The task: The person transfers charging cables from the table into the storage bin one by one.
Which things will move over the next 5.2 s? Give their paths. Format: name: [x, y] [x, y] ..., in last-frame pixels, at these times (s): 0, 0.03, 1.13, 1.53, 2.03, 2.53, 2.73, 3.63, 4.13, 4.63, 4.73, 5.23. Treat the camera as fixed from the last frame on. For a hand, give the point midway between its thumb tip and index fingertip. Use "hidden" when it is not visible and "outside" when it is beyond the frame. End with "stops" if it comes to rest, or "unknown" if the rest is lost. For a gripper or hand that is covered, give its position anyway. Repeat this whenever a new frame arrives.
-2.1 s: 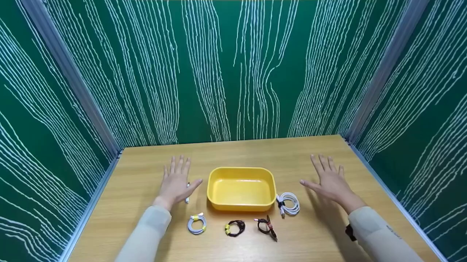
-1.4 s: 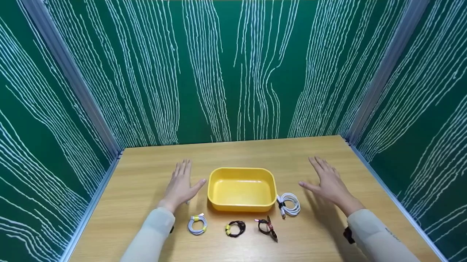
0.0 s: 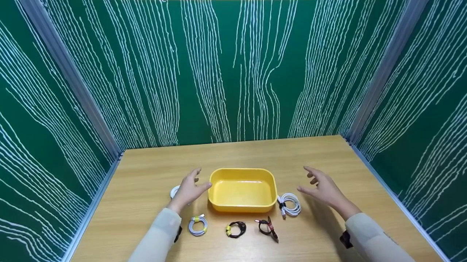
left hand: [215, 174] [215, 174] [220, 178] [221, 179] [221, 182] stops
right hand: [310, 175] [310, 175] [305, 191] [303, 193] [302, 194] [300, 195] [300, 195] [299, 196] [298, 197] stops

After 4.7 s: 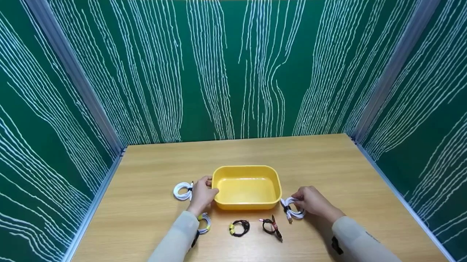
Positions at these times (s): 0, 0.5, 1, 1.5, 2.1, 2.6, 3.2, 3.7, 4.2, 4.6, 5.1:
white coiled cable with black strap: [293, 208] [293, 208] [293, 206] [296, 200] [297, 193] [296, 188] [291, 182] [284, 180] [275, 178] [270, 181] [265, 186]
right hand: [302, 202] [302, 200] [302, 196] [306, 190] [309, 183] [307, 178] [302, 172] [294, 170] [285, 169] [280, 170] [275, 176]

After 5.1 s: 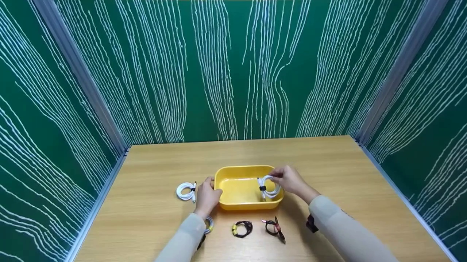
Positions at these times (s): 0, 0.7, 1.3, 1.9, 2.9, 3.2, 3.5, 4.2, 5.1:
right hand: [279, 177] [275, 184] [276, 185] [275, 187] [275, 185] [276, 185] [277, 185] [281, 189] [282, 203]

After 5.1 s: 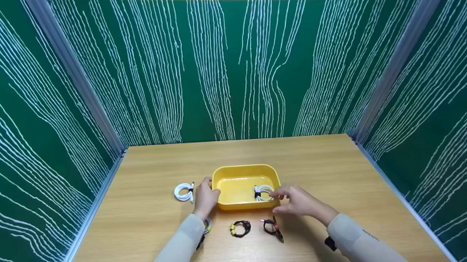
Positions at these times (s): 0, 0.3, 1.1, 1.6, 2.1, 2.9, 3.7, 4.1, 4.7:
black coiled cable with red strap: [271, 228] [271, 228] [271, 228] [272, 227] [269, 223] [269, 220] [269, 209] [267, 200] [264, 192]
right hand: [280, 202] [280, 206] [282, 220] [281, 223] [276, 220] [278, 219] [277, 207] [276, 197] [273, 189]

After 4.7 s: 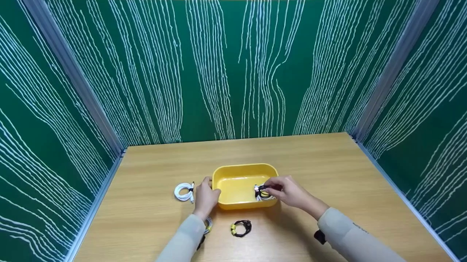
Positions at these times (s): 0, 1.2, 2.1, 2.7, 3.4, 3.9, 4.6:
black coiled cable with red strap: [265, 191] [260, 177] [259, 176] [258, 178] stops
right hand: [273, 188] [268, 173] stops

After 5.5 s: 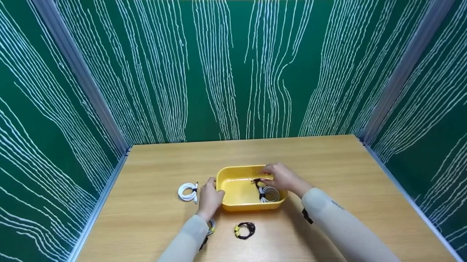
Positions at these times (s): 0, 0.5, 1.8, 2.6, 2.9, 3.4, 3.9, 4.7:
right hand: [269, 177] [272, 180] [267, 196] [262, 210] [259, 218] [257, 225] [255, 229] [252, 230]

